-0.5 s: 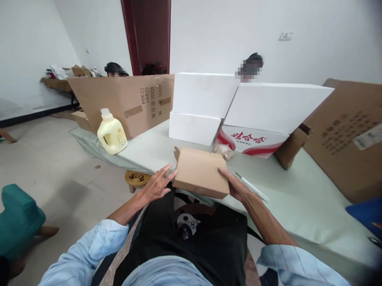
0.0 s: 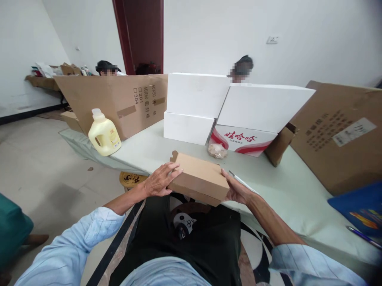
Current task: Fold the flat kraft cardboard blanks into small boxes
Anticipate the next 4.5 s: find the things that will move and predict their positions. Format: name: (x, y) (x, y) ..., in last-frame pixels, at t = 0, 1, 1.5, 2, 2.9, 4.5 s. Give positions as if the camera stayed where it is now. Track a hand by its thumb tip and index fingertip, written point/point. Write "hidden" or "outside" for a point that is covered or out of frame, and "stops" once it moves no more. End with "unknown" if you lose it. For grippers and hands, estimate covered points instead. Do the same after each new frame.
small kraft cardboard box: (199, 178) (190, 167) (192, 168) (192, 169) (191, 176) (190, 175)
white utility knife: (240, 180) (240, 180) (242, 183) (237, 186) (203, 170) (240, 165)
strip of clear tape: hidden (189, 156) (187, 156) (187, 159) hidden (185, 164)
left hand: (172, 189)/(183, 169) (175, 178)/(182, 160) (173, 178)/(173, 162) (172, 184)/(169, 166) (169, 190)/(172, 172) (169, 193)/(173, 171)
right hand: (219, 170)/(210, 178) (204, 167)/(202, 161) (243, 191)/(248, 193) (244, 190)/(244, 192) (209, 172)/(214, 176) (242, 170)/(245, 176)

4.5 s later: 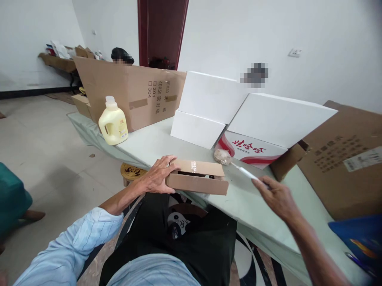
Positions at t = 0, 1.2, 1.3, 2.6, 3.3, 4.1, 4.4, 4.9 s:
white utility knife: (249, 175) (249, 201) stops
left hand: (173, 192)/(180, 170) (176, 192)/(185, 165) (177, 192)/(185, 165) (199, 175)/(197, 180) (198, 163)/(194, 164) (199, 164)/(196, 163) (205, 162)/(199, 161) (204, 166)/(198, 165)
right hand: (252, 181)/(252, 187) (203, 178)/(203, 176) (201, 179)/(202, 177) (206, 175)/(204, 167) (204, 179)/(204, 169) stops

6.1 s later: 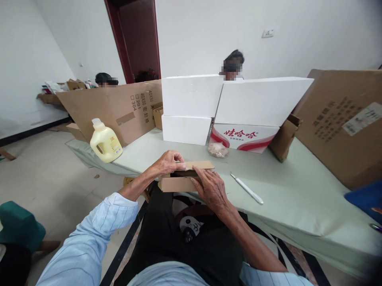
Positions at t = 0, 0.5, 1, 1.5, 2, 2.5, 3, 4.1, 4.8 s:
small kraft cardboard box: (184, 176) (183, 177) (184, 177) (184, 182) (184, 191) (185, 190) (190, 189) (185, 187) (180, 170)
strip of clear tape: (182, 166) (182, 167) (183, 166) (179, 163) (174, 149) hidden hidden hidden hidden
left hand: (185, 167)/(182, 165) (188, 173)/(185, 172) (185, 167)/(183, 172) (183, 161)/(180, 163) (178, 147)/(174, 149) (183, 141)/(184, 144) (215, 143)/(214, 146) (218, 141)/(227, 141) (170, 162)/(175, 156)
right hand: (193, 177)/(191, 167) (193, 177)/(190, 166) (192, 177)/(191, 167) (192, 184)/(191, 173) (190, 208)/(189, 196) (191, 208)/(189, 195) (192, 208)/(192, 197) (192, 194)/(190, 181) (194, 177)/(187, 167)

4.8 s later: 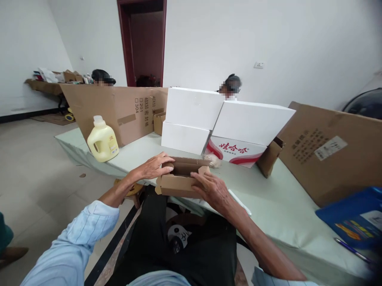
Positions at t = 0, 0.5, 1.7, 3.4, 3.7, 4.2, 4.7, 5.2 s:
small kraft cardboard box: (181, 177) (185, 178) (187, 180) outside (333, 176) (297, 158) (280, 159) (285, 156)
left hand: (172, 168)/(177, 162) (164, 189)/(176, 169) (165, 168)/(156, 157) (182, 169)/(180, 170) (180, 181)/(179, 182) (182, 185)/(179, 186) stops
right hand: (194, 185)/(189, 174) (198, 191)/(199, 191) (204, 172)/(216, 182) (336, 205)/(324, 210) (312, 198)/(306, 204) (293, 178)/(291, 178) (273, 176)/(273, 173) (266, 184)/(269, 184)

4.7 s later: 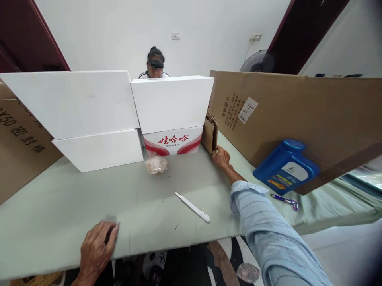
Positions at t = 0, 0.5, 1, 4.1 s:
white utility knife: (193, 207) (193, 207) (193, 194) hidden
left hand: (116, 227)/(115, 228) (115, 225)/(115, 227) (115, 220)/(117, 223) (108, 233)/(112, 225)
right hand: (214, 151)/(213, 147) (210, 163)/(213, 161) (196, 198)/(197, 197) outside

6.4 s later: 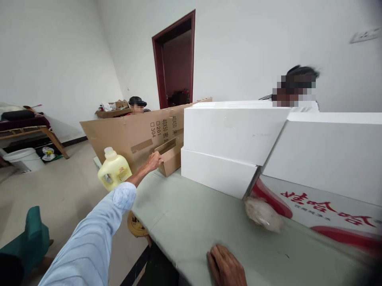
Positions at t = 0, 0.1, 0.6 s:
small kraft cardboard box: hidden (163, 167) (131, 248)
right hand: (211, 252)/(212, 257) (210, 250)/(211, 258) (210, 253)/(216, 240)

